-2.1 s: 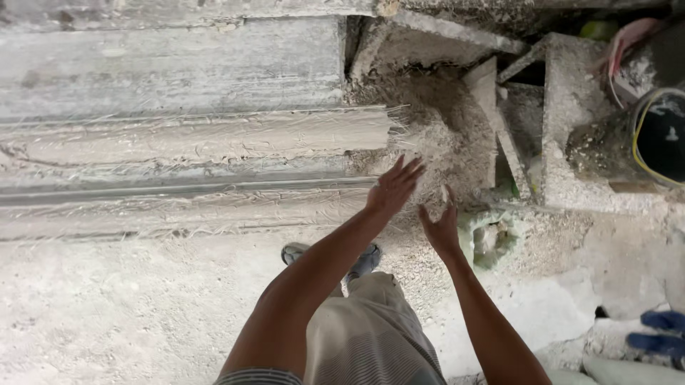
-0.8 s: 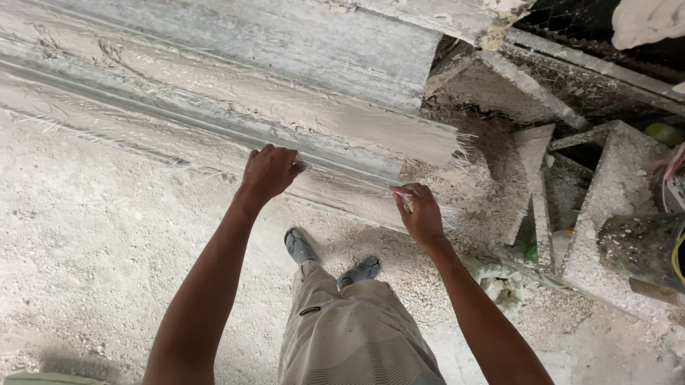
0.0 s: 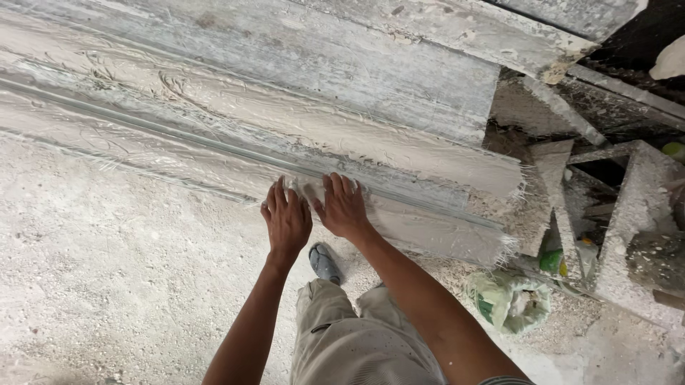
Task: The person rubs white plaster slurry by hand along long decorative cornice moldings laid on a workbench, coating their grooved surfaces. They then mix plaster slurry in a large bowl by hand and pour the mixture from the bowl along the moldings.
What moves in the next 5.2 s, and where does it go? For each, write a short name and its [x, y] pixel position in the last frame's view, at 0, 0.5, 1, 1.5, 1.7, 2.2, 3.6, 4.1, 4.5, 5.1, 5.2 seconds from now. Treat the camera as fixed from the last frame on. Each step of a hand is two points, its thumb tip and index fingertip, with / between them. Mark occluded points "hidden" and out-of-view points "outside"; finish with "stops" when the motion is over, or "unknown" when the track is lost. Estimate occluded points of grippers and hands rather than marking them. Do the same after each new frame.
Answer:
left hand: [303, 202]/[293, 190] [315, 195]/[305, 183] [420, 242]/[408, 227] [468, 239]/[470, 223] [475, 238]/[475, 233] [439, 231]/[438, 231] [452, 261]/[449, 250] [440, 255]/[436, 242] [419, 258]/[407, 240] [361, 233]/[351, 224] [352, 231]/[341, 222]
right hand: [312, 201]/[325, 174] [423, 233]/[442, 209] [489, 222]/[484, 208] [469, 235]/[457, 230] [489, 244]/[481, 238] [447, 237]/[445, 215] [454, 232]/[448, 211] [456, 241]/[454, 212] [434, 240]/[426, 212] [353, 219]/[341, 187] [345, 217]/[330, 186]

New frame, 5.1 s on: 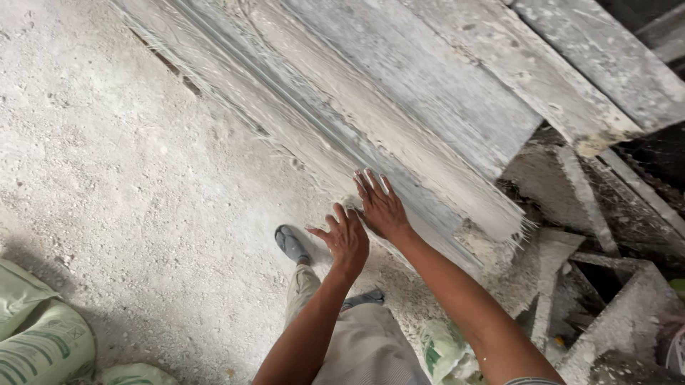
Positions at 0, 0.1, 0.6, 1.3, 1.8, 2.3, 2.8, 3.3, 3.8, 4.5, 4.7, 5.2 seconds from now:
left hand: [355, 227]/[349, 215] [348, 221]/[341, 209] [335, 216]/[325, 197] [318, 188]/[304, 167] [289, 164]/[277, 144] [228, 110]/[222, 97] [211, 94]/[215, 101] [194, 80]/[188, 69] [119, 8]/outside outside outside outside
right hand: [353, 210]/[356, 176] [346, 205]/[347, 171] [335, 190]/[332, 157] [313, 169]/[308, 140] [287, 141]/[285, 109] [222, 92]/[215, 51] [226, 93]/[226, 58] [193, 56]/[182, 21] outside outside outside outside

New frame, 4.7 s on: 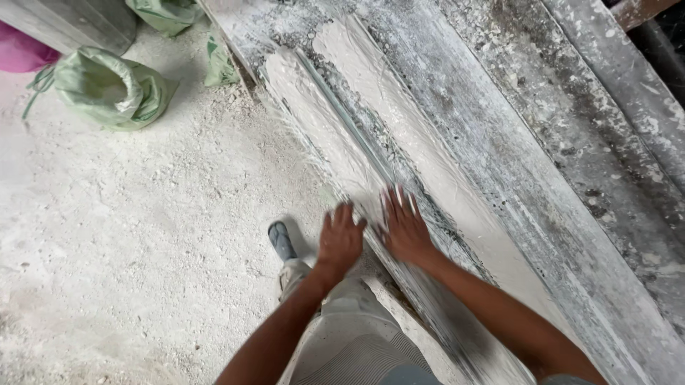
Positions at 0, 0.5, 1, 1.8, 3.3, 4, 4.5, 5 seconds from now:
left hand: [360, 228]/[360, 221] [344, 217]/[341, 191] [306, 149]/[300, 130] [272, 115]/[267, 99] outside outside outside outside
right hand: [376, 225]/[384, 190] [356, 192]/[355, 162] [304, 124]/[309, 90] [317, 144]/[345, 124] outside outside outside outside

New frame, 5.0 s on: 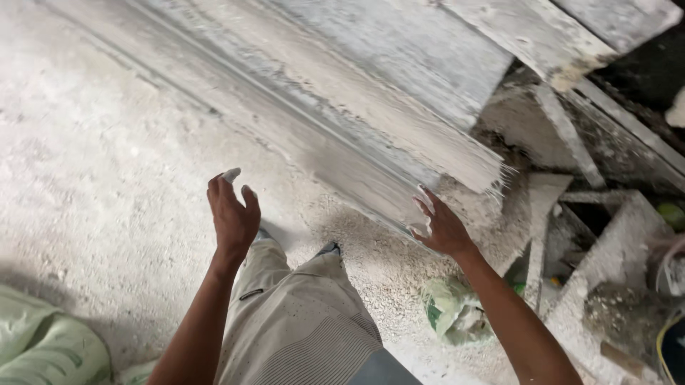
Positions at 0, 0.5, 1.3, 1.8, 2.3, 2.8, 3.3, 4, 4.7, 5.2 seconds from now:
left hand: [246, 191]/[237, 172] [171, 176]/[155, 161] outside outside outside outside outside outside outside outside
right hand: [411, 230]/[413, 196] [290, 146]/[282, 111] outside outside outside outside outside outside outside outside

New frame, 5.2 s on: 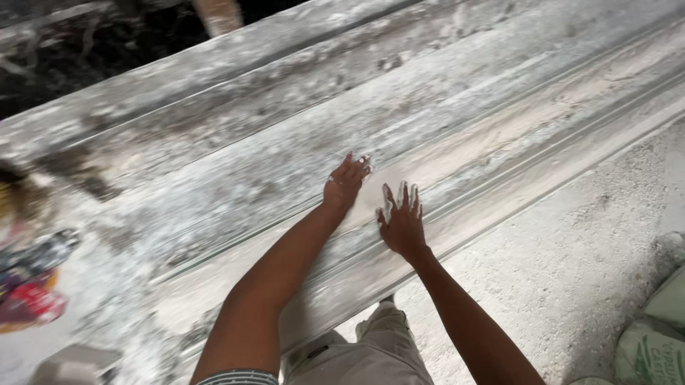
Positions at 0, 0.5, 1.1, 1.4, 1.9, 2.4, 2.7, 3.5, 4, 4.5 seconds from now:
left hand: [359, 180]/[374, 164] [447, 134]/[462, 119] [550, 86]/[562, 71] [591, 68]/[598, 53] [647, 33]/[658, 20] outside outside outside outside outside
right hand: [378, 211]/[387, 182] [472, 175]/[482, 149] [562, 127]/[571, 105] [599, 105]/[607, 84] outside outside outside outside outside outside

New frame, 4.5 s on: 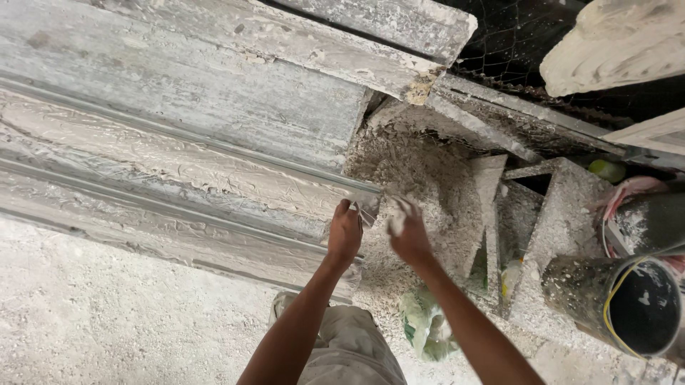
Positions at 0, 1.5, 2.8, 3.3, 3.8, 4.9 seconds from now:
left hand: [353, 212]/[360, 211] [344, 249]/[338, 240] [257, 208]/[247, 199] [206, 191]/[197, 182] [171, 179]/[160, 171] [72, 156]/[78, 156]
right hand: [393, 224]/[396, 201] [349, 226]/[341, 195] [254, 192]/[235, 167] [210, 175]/[188, 150] [167, 163]/[139, 130] [116, 146]/[96, 116]

